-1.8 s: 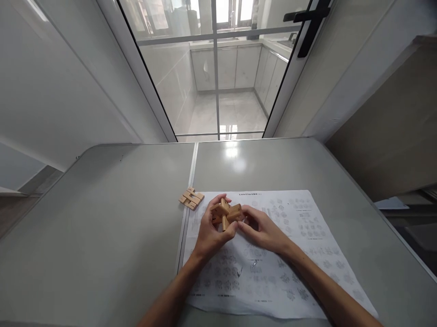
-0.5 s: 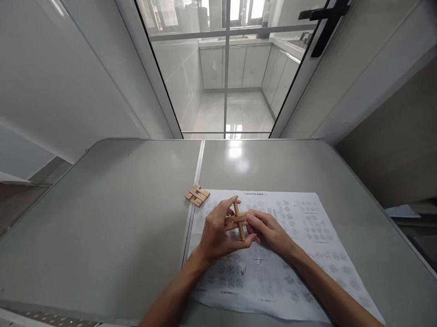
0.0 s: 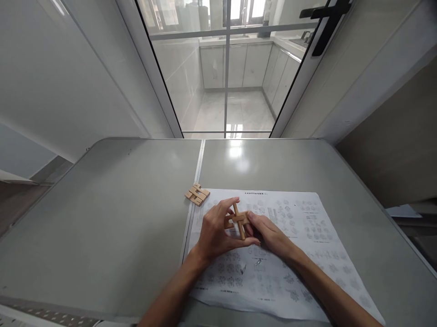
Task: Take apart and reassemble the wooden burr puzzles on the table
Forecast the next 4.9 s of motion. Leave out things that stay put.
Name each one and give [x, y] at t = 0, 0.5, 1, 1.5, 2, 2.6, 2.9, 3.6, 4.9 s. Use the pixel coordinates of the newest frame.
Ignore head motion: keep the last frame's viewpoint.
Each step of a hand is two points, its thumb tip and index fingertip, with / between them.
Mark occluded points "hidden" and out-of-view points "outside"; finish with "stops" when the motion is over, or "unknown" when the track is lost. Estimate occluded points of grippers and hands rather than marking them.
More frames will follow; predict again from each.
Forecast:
flat brown wooden piece with side notch: [240, 217] [243, 216] [251, 233] [225, 200] [222, 201] [222, 202] [212, 211] stops
flat brown wooden piece with closed slot: [239, 221] [242, 218] [248, 205] [259, 195] [250, 202] [245, 208] [243, 208] [241, 215] [239, 213]
flat brown wooden piece with side notch: [235, 223] [238, 222] [244, 204] [253, 193] [244, 200] [239, 208] [237, 209] [236, 215] [246, 211]
left hand: [258, 240]/[241, 202] [258, 244]/[249, 216] [254, 235]/[252, 229] [226, 205]/[226, 197] [221, 202]/[222, 199] [221, 204]/[223, 196] [217, 200]/[219, 193] [251, 234]/[236, 194] [249, 233]/[236, 195]
right hand: [249, 212]/[254, 237] [251, 207]/[254, 235] [260, 199]/[258, 222] [268, 192]/[266, 211] [260, 196]/[259, 218] [254, 200]/[254, 224] [253, 201]/[255, 225] [251, 205]/[255, 233] [259, 201]/[267, 225]

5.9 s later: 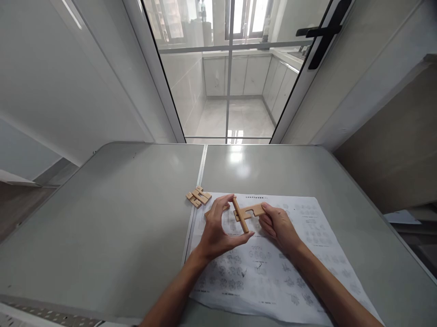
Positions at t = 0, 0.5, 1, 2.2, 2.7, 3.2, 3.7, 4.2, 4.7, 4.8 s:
flat brown wooden piece with closed slot: [240, 215] [240, 216] [239, 216] [237, 215] [238, 220] [235, 229] [230, 212] [230, 210] stops
flat brown wooden piece with side notch: [251, 212] [250, 212] [251, 211] [254, 210] [261, 201] [260, 201] [245, 221] [240, 219] [236, 217] [234, 216]
left hand: [251, 233]/[236, 197] [252, 236]/[235, 198] [251, 234]/[236, 198] [247, 232]/[233, 198] [240, 234]/[243, 205] [233, 237]/[248, 221] [225, 219]/[237, 202] [241, 224]/[247, 214] [237, 220]/[241, 211] [236, 219]/[239, 211]
right hand: [262, 202]/[272, 226] [262, 201]/[272, 225] [263, 202]/[273, 225] [268, 199]/[279, 221] [273, 196]/[279, 217] [272, 196]/[278, 217] [254, 212]/[265, 234] [245, 217]/[251, 226] stops

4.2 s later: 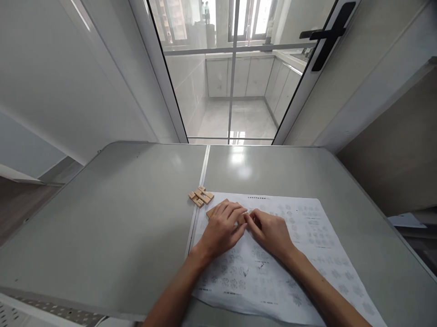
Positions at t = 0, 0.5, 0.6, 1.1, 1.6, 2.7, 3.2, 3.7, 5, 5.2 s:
flat brown wooden piece with side notch: [212, 213] [210, 212] [209, 213] [200, 211] [206, 205] stops
flat brown wooden piece with closed slot: [232, 210] [232, 208] [230, 208] [223, 207] [216, 206] stops
flat brown wooden piece with side notch: [242, 219] [238, 216] [237, 216] [229, 214] [221, 213] stops
left hand: [244, 223]/[249, 214] [240, 219]/[244, 211] [239, 219]/[242, 210] [230, 210]/[233, 204] [247, 237]/[248, 246] [248, 236]/[249, 246] [247, 237]/[249, 246] [247, 237]/[249, 247] [235, 219]/[240, 229] [214, 197]/[215, 195]

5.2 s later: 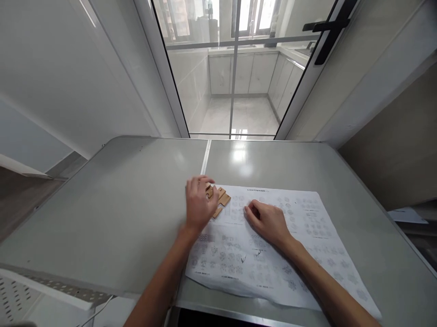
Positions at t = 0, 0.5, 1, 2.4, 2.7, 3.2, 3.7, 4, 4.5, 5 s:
pale notched wooden block: [196, 188] [200, 187] [205, 186] [246, 220] stops
pale notched wooden block: [199, 185] [201, 186] [209, 182] [253, 218] stops
pale notched wooden block: [203, 182] [204, 181] [213, 179] [261, 218] [261, 219] [267, 208] [266, 209] [272, 213] [270, 211] [267, 203]
left hand: [213, 188]/[214, 186] [209, 185]/[200, 177] [219, 187]/[209, 173] [251, 233]/[253, 206] [252, 228]/[254, 206] [253, 230]/[252, 205] [255, 235]/[253, 205] stops
right hand: [248, 208]/[253, 216] [248, 208]/[252, 216] [248, 205]/[254, 214] [261, 232]/[259, 203] [262, 236]/[259, 204] [266, 220]/[265, 197] [264, 217]/[263, 196] [265, 217]/[268, 214] [276, 203]/[266, 202] [272, 203]/[263, 202]

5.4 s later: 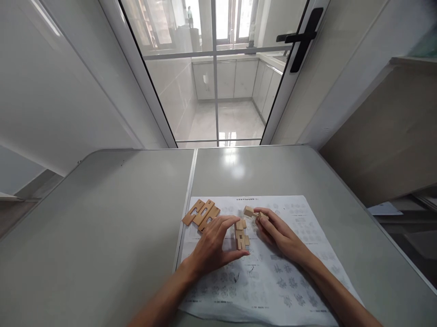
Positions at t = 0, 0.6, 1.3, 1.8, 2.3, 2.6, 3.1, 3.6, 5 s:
pale notched wooden block: [245, 232] [245, 230] [245, 232] [246, 233] [248, 234] [247, 234] [248, 234] [249, 237] [246, 247]
pale notched wooden block: [255, 213] [243, 233] [243, 233] [243, 234] [244, 236] [245, 235] [245, 232] [247, 231] [246, 236]
left hand: [248, 255]/[241, 221] [248, 252]/[240, 220] [250, 254]/[241, 223] [252, 257]/[242, 226] [253, 257]/[242, 221] [253, 258]/[241, 222] [254, 261]/[239, 227] [257, 263]/[240, 226] [244, 232]/[245, 237]
right hand: [262, 217]/[252, 215] [252, 233]/[249, 240] [249, 235]/[254, 243] [249, 235]/[257, 245] [250, 239]/[261, 250] [250, 238]/[260, 250] [251, 232]/[264, 249] [251, 228]/[251, 241] [250, 234]/[253, 249]

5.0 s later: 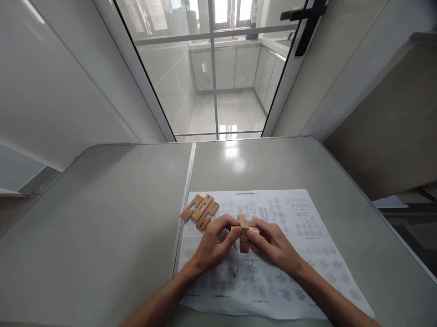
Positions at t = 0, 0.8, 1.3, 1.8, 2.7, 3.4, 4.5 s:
pale notched wooden block: [244, 234] [245, 231] [245, 233] [244, 234] [225, 213] [230, 217] [249, 239]
pale notched wooden block: [244, 243] [239, 237] [238, 239] [238, 240] [244, 227] [267, 225] [260, 242]
pale notched wooden block: [244, 232] [243, 224] [243, 228] [243, 229] [222, 208] [228, 212] [247, 233]
left hand: [242, 228]/[243, 233] [254, 252]/[244, 221] [253, 256]/[243, 223] [254, 257]/[243, 226] [235, 224]/[220, 205] [240, 229]/[226, 208] [248, 251]/[247, 224]
right hand: [248, 231]/[251, 244] [249, 222]/[250, 241] [249, 227]/[254, 244] [249, 229]/[254, 245] [248, 227]/[249, 220] [271, 212]/[255, 232] [261, 230]/[240, 235]

